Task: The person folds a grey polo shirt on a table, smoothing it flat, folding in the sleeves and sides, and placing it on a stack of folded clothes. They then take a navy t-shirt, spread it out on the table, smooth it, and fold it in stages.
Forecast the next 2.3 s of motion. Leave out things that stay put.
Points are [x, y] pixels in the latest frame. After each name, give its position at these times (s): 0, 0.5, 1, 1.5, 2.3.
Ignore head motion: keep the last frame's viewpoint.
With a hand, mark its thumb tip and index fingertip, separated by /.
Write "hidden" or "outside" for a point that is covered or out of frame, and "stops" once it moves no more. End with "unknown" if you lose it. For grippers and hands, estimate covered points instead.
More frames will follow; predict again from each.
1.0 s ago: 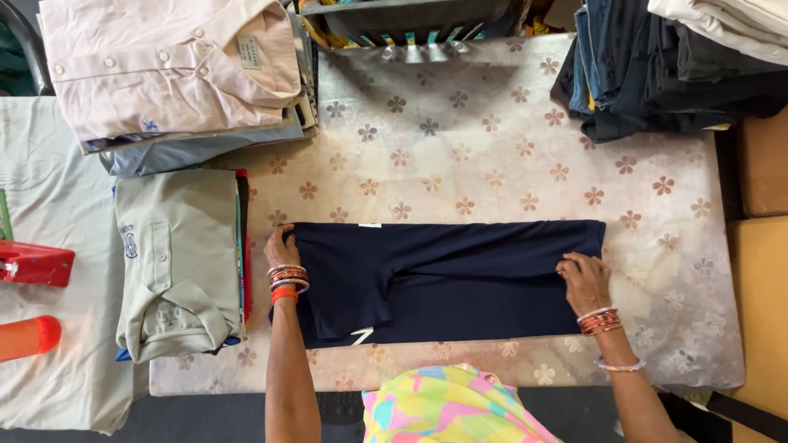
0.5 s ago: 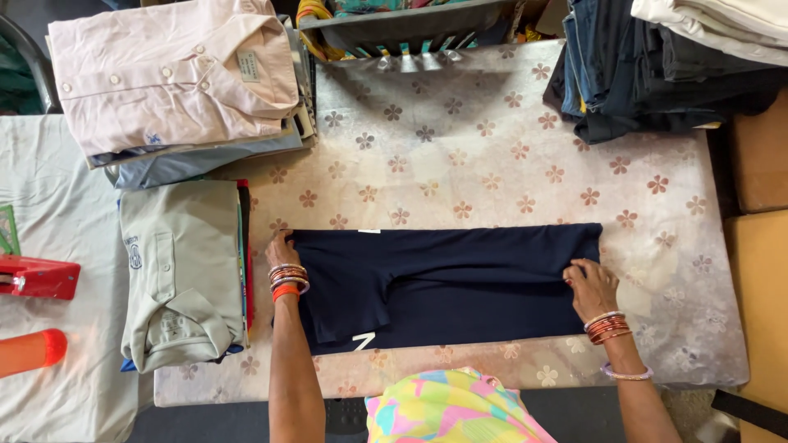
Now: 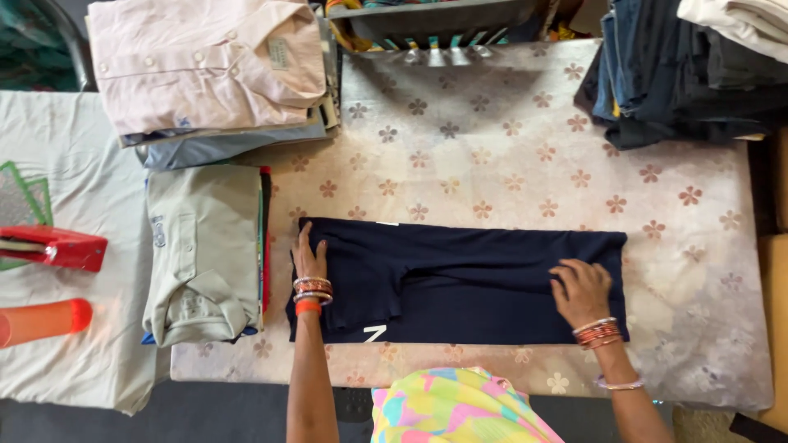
navy t-shirt: [458, 284] [476, 281] [476, 279] [478, 282] [468, 284]
left hand: [323, 242]/[308, 222] [333, 276]/[334, 266] [335, 280]/[339, 277] [332, 270]/[335, 267] [381, 258]/[368, 232]
right hand: [552, 283]/[551, 274] [412, 301]/[401, 298] [403, 293]/[398, 291] [414, 254]/[419, 242] [388, 275]/[388, 243]

